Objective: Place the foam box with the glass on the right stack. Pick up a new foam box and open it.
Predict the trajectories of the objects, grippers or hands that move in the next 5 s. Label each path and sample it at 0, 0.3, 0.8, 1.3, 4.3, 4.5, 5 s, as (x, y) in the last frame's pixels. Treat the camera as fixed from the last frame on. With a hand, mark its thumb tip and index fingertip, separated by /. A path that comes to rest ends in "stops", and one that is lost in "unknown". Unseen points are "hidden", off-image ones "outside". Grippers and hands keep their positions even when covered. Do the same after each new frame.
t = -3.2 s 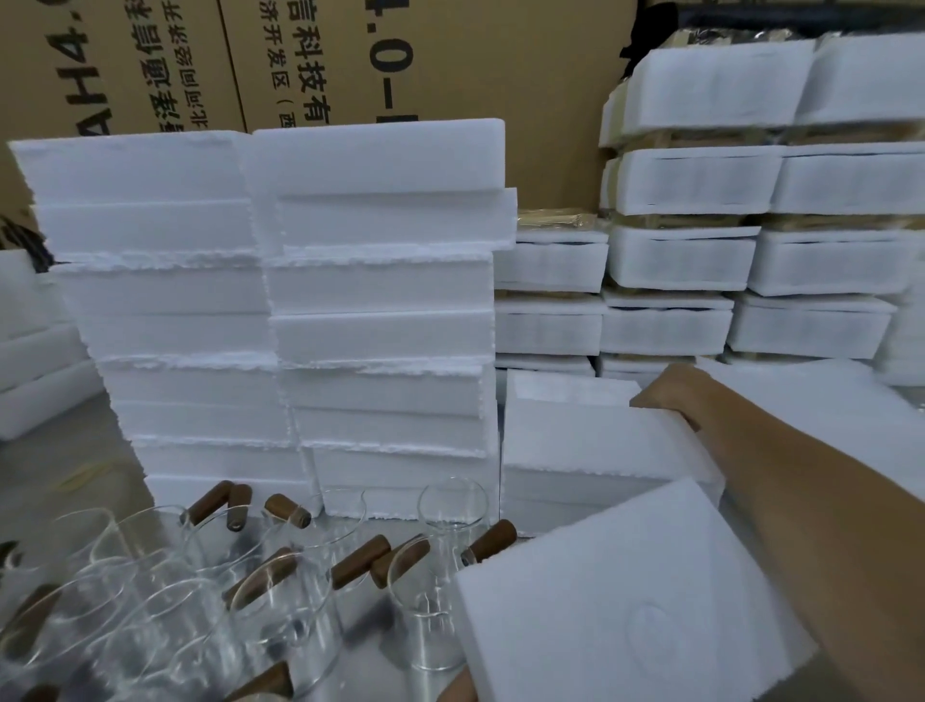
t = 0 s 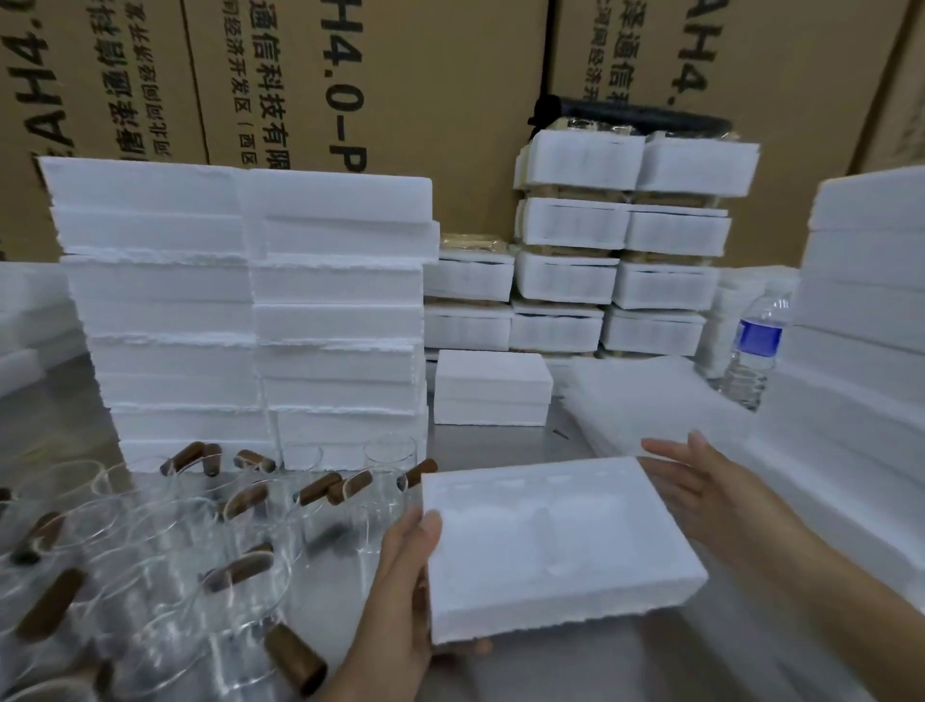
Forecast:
white foam box base: (556, 614) (543, 610) (491, 554) (525, 562) (525, 698) stops
white foam box lid: (556, 543) (560, 539) (641, 522) (802, 578) (783, 686) stops
glass cup with wooden handle: (379, 510) (379, 510) (379, 510) (379, 510) (392, 522) (447, 470) (508, 482)
left hand: (448, 529)/(453, 501) (490, 540)/(459, 501) (434, 544)/(429, 529) (492, 637)/(492, 551) outside outside/(424, 691) (464, 461)/(494, 432)
right hand: (681, 435)/(631, 445) (671, 557)/(623, 542) (754, 523)/(733, 517) outside (457, 492)/(465, 493) (508, 472)/(511, 492) (569, 481)/(557, 506)

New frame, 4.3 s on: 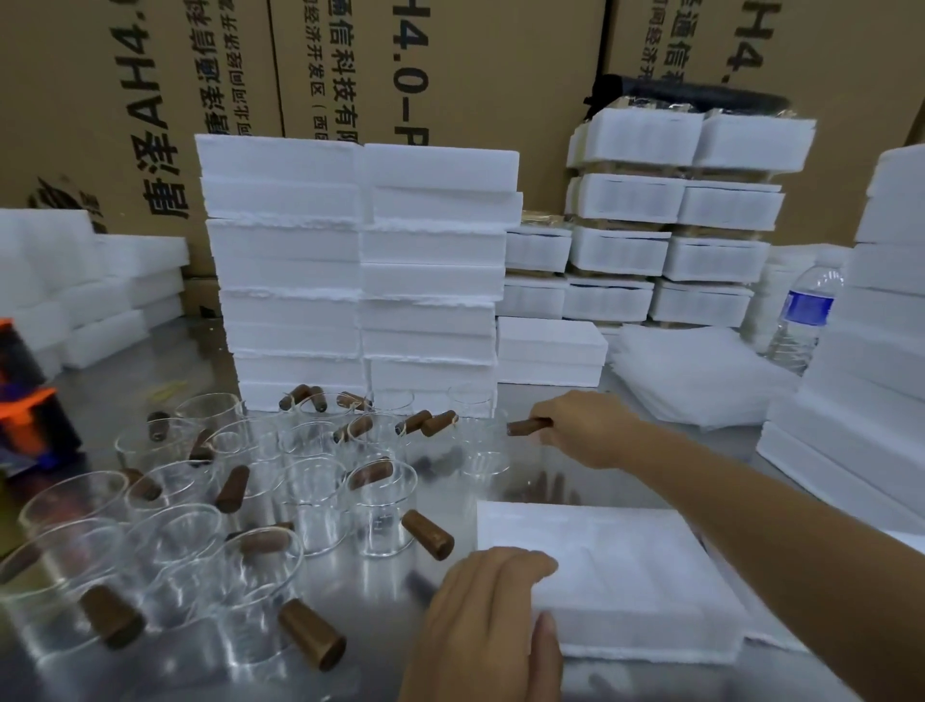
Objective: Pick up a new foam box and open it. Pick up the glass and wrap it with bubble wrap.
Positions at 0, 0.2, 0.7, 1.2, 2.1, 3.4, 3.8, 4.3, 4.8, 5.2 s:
glass cup with wooden handle: (484, 444) (541, 394) (608, 381) (577, 396) (594, 377) (709, 420) (775, 425) (830, 386) (808, 392) (820, 403)
clear bubble wrap bag: hidden hidden hidden (697, 363) (655, 344) (645, 545) (645, 545) (609, 535) (594, 532) (611, 535)
left hand: (562, 630)/(579, 601) (577, 561)/(571, 510) (586, 363)/(586, 360) (594, 399)/(573, 370) (611, 394)/(589, 354) (728, 411)/(677, 390) (866, 515)/(726, 424) (731, 481)/(714, 506) (705, 491)/(672, 502) (679, 457)/(688, 479)
right hand: (534, 426)/(538, 429) (586, 403)/(587, 421) (657, 392)/(644, 414) (681, 386)/(694, 372) (650, 365)/(649, 373) (780, 498)/(759, 458) (810, 452)/(804, 479) (835, 425)/(811, 439) (815, 428)/(786, 444) (813, 446)/(786, 460)

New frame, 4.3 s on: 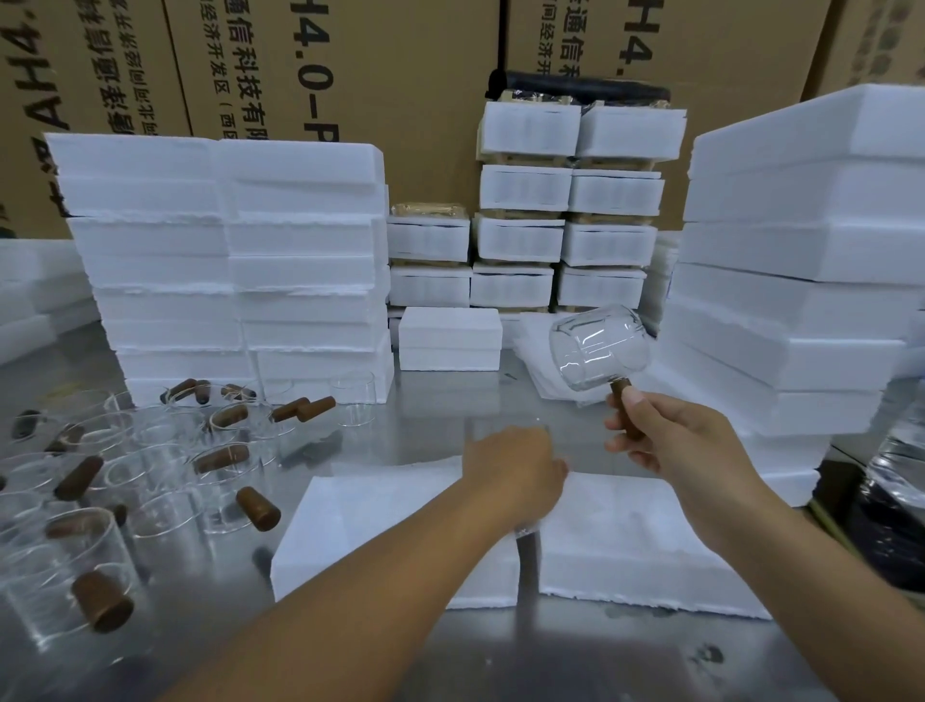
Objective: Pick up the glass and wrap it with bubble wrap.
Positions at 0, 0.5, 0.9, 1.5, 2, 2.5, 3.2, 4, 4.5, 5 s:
glass cup with wooden handle: (598, 349) (582, 356) (598, 365) (542, 374) (529, 431) (498, 427) (491, 453) (370, 406) (406, 384) (414, 413)
clear bubble wrap bag: (441, 499) (432, 498) (432, 498) (417, 469) (410, 506) (384, 535) (412, 495) (335, 454) (440, 429) (498, 423)
left hand: (557, 444)/(536, 468) (533, 455)/(508, 467) (501, 424)/(502, 443) (453, 371)/(456, 380) (467, 428)/(472, 439) (510, 484)/(472, 484) (454, 405)/(447, 403) (511, 436)/(525, 441) (342, 337)/(373, 353) (401, 374)/(439, 372)
right hand: (619, 385)/(599, 399) (602, 389)/(579, 405) (606, 406)/(584, 420) (586, 407)/(560, 440) (568, 440)/(565, 479) (541, 439)/(534, 476) (537, 444)/(560, 484) (445, 443)/(434, 478) (435, 449)/(423, 437) (468, 442)/(442, 438)

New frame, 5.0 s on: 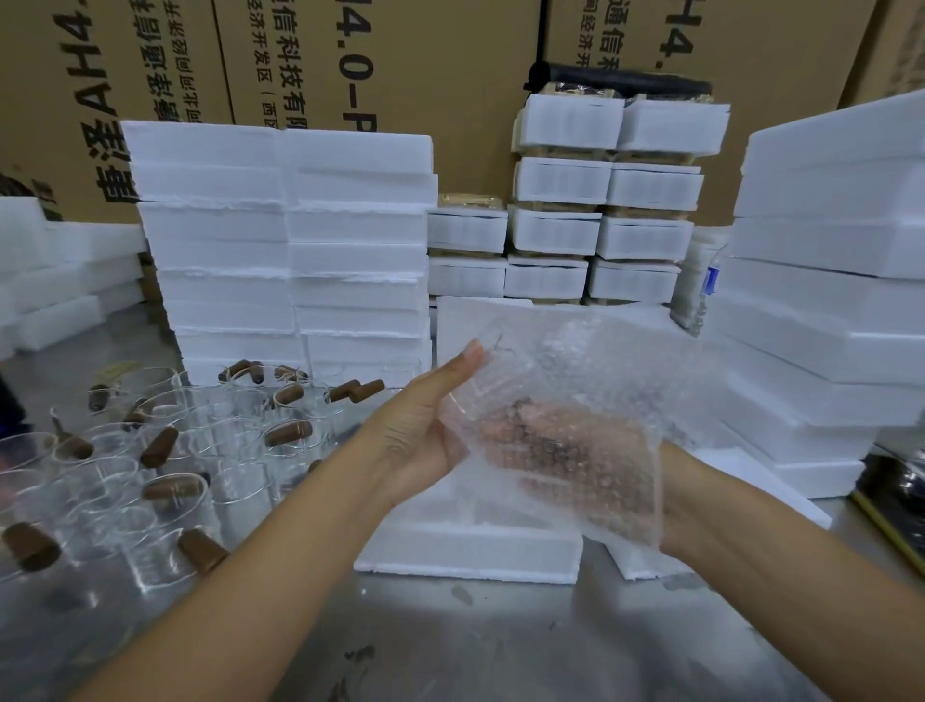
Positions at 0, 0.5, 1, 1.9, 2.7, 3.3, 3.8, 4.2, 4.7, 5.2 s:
glass cup with wooden handle: (488, 394) (453, 370) (475, 380) (477, 388) (485, 406) (488, 414) (487, 415) (478, 419) (482, 419) (465, 409)
clear bubble wrap bag: (571, 405) (527, 326) (518, 319) (517, 328) (519, 361) (509, 385) (503, 386) (486, 400) (485, 416) (473, 408)
left hand: (487, 356)/(511, 356) (434, 333)/(467, 332) (458, 339)/(490, 333) (499, 369)/(468, 348) (516, 437)/(515, 368) (517, 448)/(505, 374) (518, 438)/(516, 386) (514, 458)/(508, 411) (521, 453)/(512, 372) (501, 429)/(471, 402)
right hand: (537, 423)/(512, 419) (597, 398)/(582, 378) (575, 259)/(562, 305) (538, 357)/(534, 366) (564, 354)/(555, 366) (533, 385)/(523, 380) (549, 368)/(516, 404) (494, 417)/(489, 374) (515, 388)/(484, 440) (524, 384)/(506, 375)

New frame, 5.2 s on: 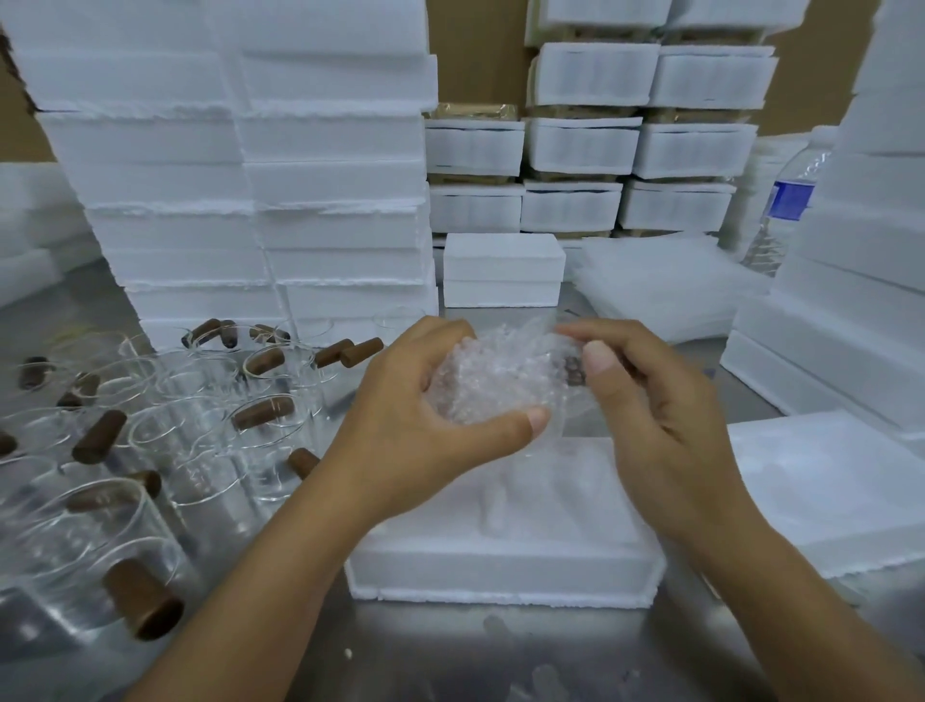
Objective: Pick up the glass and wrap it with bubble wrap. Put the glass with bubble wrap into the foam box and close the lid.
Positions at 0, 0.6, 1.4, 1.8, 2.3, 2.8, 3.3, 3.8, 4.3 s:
white foam box base: (506, 524) (506, 524) (506, 524) (506, 524) (506, 524) (506, 524) (506, 524) (583, 563) (587, 550)
white foam box lid: (809, 492) (809, 492) (809, 492) (809, 492) (809, 492) (790, 459) (638, 333) (594, 442) (592, 445)
glass cup with wooden handle: (494, 382) (501, 437) (439, 461) (424, 479) (413, 487) (422, 476) (520, 487) hidden hidden
clear bubble wrap bag: (506, 379) (504, 434) (452, 457) (436, 478) (433, 486) (444, 476) (541, 488) hidden hidden
left hand: (552, 413)/(501, 370) (515, 487)/(541, 324) (426, 420)/(449, 341) (400, 450)/(456, 402) (447, 426)/(458, 385) (463, 458)/(437, 378) (429, 372)/(464, 365) (426, 383)/(449, 366) (447, 413)/(433, 403)
right hand: (581, 343)/(554, 330) (533, 462)/(486, 464) (495, 447)/(465, 434) (464, 483)/(446, 452) (840, 472)/(793, 478) (834, 538)/(850, 494) (872, 184)/(726, 299) (542, 309)/(564, 389) (693, 363)/(688, 334)

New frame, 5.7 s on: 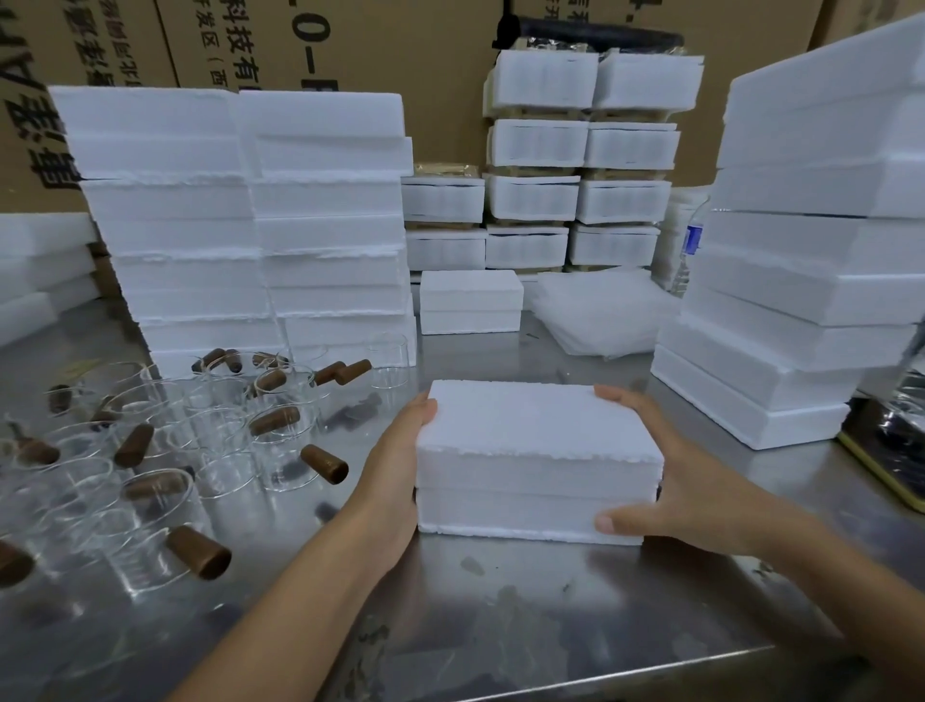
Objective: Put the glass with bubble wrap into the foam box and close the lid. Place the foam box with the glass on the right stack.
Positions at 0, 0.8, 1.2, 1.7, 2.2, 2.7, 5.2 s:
white foam box base: (532, 507) (557, 455) (548, 351) hidden hidden hidden (471, 276)
white foam box lid: (538, 440) (561, 399) (567, 297) hidden hidden hidden (471, 254)
left hand: (434, 401)/(457, 400) (461, 378)/(467, 374) (458, 404)/(452, 388) unknown
right hand: (593, 526)/(590, 393) (609, 486)/(601, 368) (584, 352)/(596, 285) unknown

